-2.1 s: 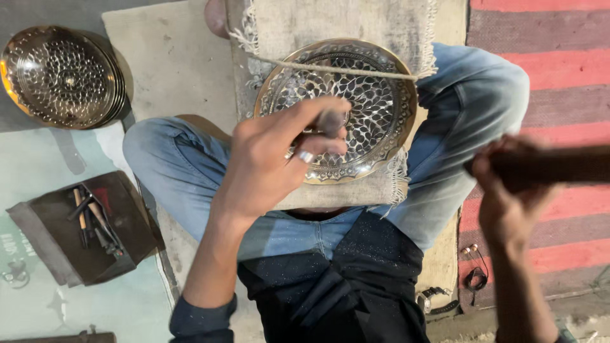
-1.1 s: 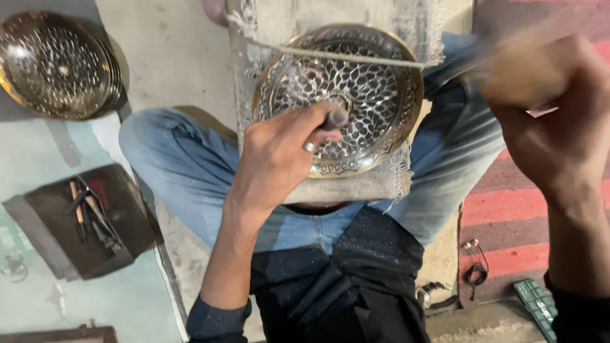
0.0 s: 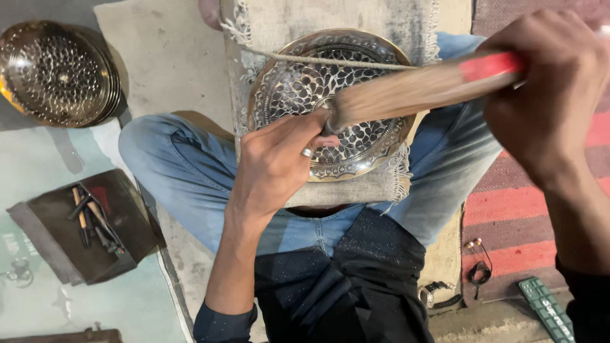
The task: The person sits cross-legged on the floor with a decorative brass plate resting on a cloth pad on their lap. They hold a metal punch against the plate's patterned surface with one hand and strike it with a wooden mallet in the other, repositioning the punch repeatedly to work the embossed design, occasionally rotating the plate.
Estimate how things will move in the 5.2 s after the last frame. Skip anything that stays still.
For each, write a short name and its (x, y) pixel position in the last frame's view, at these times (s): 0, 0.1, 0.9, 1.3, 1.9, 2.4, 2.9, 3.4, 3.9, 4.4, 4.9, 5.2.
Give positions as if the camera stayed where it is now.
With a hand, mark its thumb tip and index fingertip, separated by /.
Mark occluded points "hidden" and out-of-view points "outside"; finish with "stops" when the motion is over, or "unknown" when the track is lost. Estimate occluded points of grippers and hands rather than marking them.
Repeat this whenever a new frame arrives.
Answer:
metal punch: (331, 127) (329, 126) (330, 127) (334, 124) (361, 137) (355, 133) (355, 134) (350, 136) (350, 135) (348, 137) (346, 136) (293, 125)
wooden mallet stick with red tape: (443, 84) (442, 85) (435, 89) (431, 95) (538, 128) (535, 120) (546, 122) (452, 140) (434, 142) (494, 122) (465, 139) (540, 114)
left hand: (323, 131)/(327, 113) (322, 131)/(329, 110) (318, 129)/(329, 115) (313, 129)/(325, 116) (322, 135)/(365, 125) (317, 132)/(358, 118) (319, 134)/(352, 123) (314, 133)/(351, 122) (312, 130)/(351, 125) (308, 133)/(351, 122) (305, 136)/(347, 121) (290, 131)/(315, 109)
right hand: (509, 70)/(502, 69) (499, 73)/(492, 73) (491, 83)/(483, 81) (499, 94)/(494, 80) (451, 175)/(492, 139) (469, 154)/(508, 122) (460, 145)/(486, 135) (449, 146)/(474, 137) (446, 154)/(463, 133) (448, 153)/(462, 142) (445, 154)/(455, 144) (449, 159)/(481, 129)

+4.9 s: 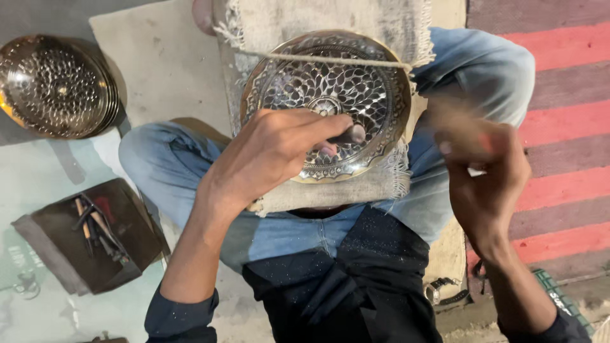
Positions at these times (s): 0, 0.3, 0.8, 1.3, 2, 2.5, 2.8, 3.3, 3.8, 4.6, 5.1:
metal punch: (345, 135) (291, 126) (291, 111) (277, 119) (383, 144) (383, 148) (379, 148) (290, 113) (301, 120) stops
wooden mallet stick with red tape: (464, 133) (540, 105) (561, 135) (570, 108) (491, 177) (439, 173) (469, 182) (565, 112) (454, 23) (451, 31) (436, 21)
left hand: (303, 137)/(345, 119) (288, 132)/(313, 110) (317, 125)/(298, 104) (309, 119)/(286, 109) (339, 120)/(389, 126) (349, 120)/(379, 133) (359, 125)/(394, 138) (309, 119)/(293, 106) (299, 140)/(298, 106) (297, 145)/(302, 105) (301, 132)/(305, 108)
right hand: (445, 149)/(455, 138) (449, 154)/(480, 123) (505, 146)/(537, 110) (515, 130)/(567, 88) (429, 218)/(470, 194) (416, 209)/(454, 188) (423, 209)/(463, 193) (524, 116)/(571, 72) (494, 29)/outside (499, 18)/(477, 11) (498, 30)/(487, 35)

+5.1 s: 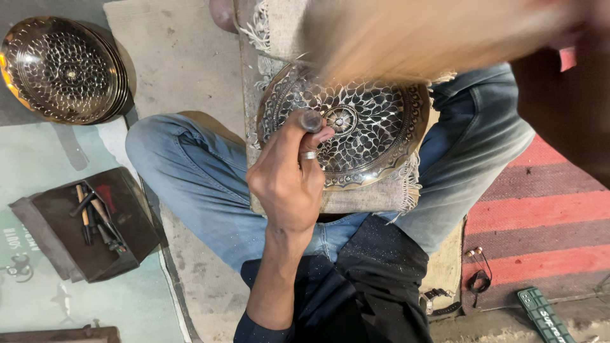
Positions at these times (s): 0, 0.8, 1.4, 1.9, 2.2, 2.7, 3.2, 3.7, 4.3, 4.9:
metal punch: (312, 122) (311, 128) (311, 121) (311, 122) (356, 126) (379, 132) (376, 133) (376, 132) (379, 134) (382, 134)
wooden mallet stick with red tape: (448, 33) (420, 74) (434, 64) (410, 82) (580, 93) (551, 119) (520, 119) (467, 125) (539, 124) (455, 128)
left hand: (307, 133)/(313, 109) (303, 141)/(309, 110) (298, 144)/(307, 110) (301, 141)/(307, 108) (354, 132)/(378, 103) (344, 128)/(382, 115) (345, 122)/(383, 112) (347, 125)/(380, 114) (345, 129)/(380, 115) (345, 124)/(384, 114)
right hand: (508, 47)/(497, 51) (503, 46)/(472, 33) (479, 48)/(461, 36) (486, 76)/(485, 47) (510, 109)/(556, 63) (488, 141)/(538, 123) (488, 140)/(533, 116) (506, 135)/(504, 111) (473, 132)/(510, 116) (481, 138)/(486, 124)

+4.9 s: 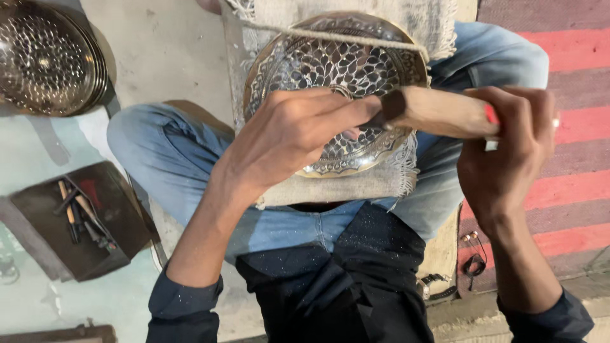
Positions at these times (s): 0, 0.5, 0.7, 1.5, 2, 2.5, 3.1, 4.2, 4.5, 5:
wooden mallet stick with red tape: (448, 113) (449, 112) (452, 112) (548, 198) (548, 132) (552, 137) (455, 137) (443, 137) (533, 133) (551, 146)
left hand: (337, 111)/(377, 100) (337, 112)/(376, 104) (336, 111)/(375, 103) (332, 120)/(378, 106) (336, 124)/(383, 113) (341, 124)/(377, 113) (339, 123)/(377, 116) (330, 122)/(373, 117) (345, 121)/(387, 117) (343, 111)/(390, 114)
right hand: (474, 123)/(480, 108) (472, 117)/(486, 100) (472, 120)/(490, 99) (456, 174)/(490, 153) (471, 143)/(485, 142) (468, 145)/(493, 143) (464, 138)/(475, 147) (457, 143)/(462, 142) (464, 144)/(482, 141) (465, 155)/(491, 153)

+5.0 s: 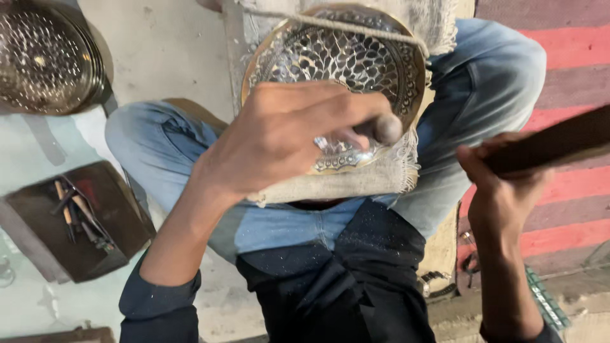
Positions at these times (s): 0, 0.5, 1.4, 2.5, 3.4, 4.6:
metal punch: (375, 128) (381, 144) (383, 163) (378, 162) (372, 161) (365, 162)
wooden mallet stick with red tape: (551, 143) (523, 206) (474, 213) (463, 203) (434, 200) (471, 228)
left hand: (342, 109)/(388, 112) (331, 127)/(399, 128) (350, 126)/(398, 145) (335, 137)/(384, 143) (328, 126)/(377, 141) (331, 121)/(378, 141)
right hand: (465, 152)/(491, 150) (481, 242)/(468, 207) (410, 233)/(441, 209) (421, 244)/(444, 226) (420, 246)/(437, 221) (399, 230)/(422, 208)

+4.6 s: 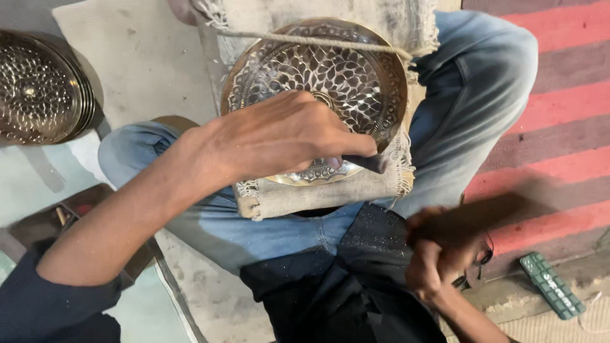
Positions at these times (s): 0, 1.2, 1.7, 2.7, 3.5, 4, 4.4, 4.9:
metal punch: (364, 161) (366, 153) (366, 148) (362, 150) (366, 151) (370, 139) (374, 136) (290, 118)
wooden mallet stick with red tape: (477, 217) (432, 193) (461, 180) (418, 181) (442, 188) (507, 181) (520, 164) (526, 156)
left hand: (326, 124)/(375, 139) (319, 126)/(370, 133) (313, 118)/(366, 129) (321, 117)/(366, 132) (321, 110)/(368, 131) (355, 118)/(398, 126) (341, 130)/(385, 118) (309, 133)/(296, 102)
right hand: (404, 226)/(426, 201) (412, 222)/(430, 203) (435, 230)/(454, 204) (407, 221)/(432, 193) (425, 227)/(442, 207) (457, 226)/(467, 191) (481, 210)/(472, 179) (441, 196)/(477, 168)

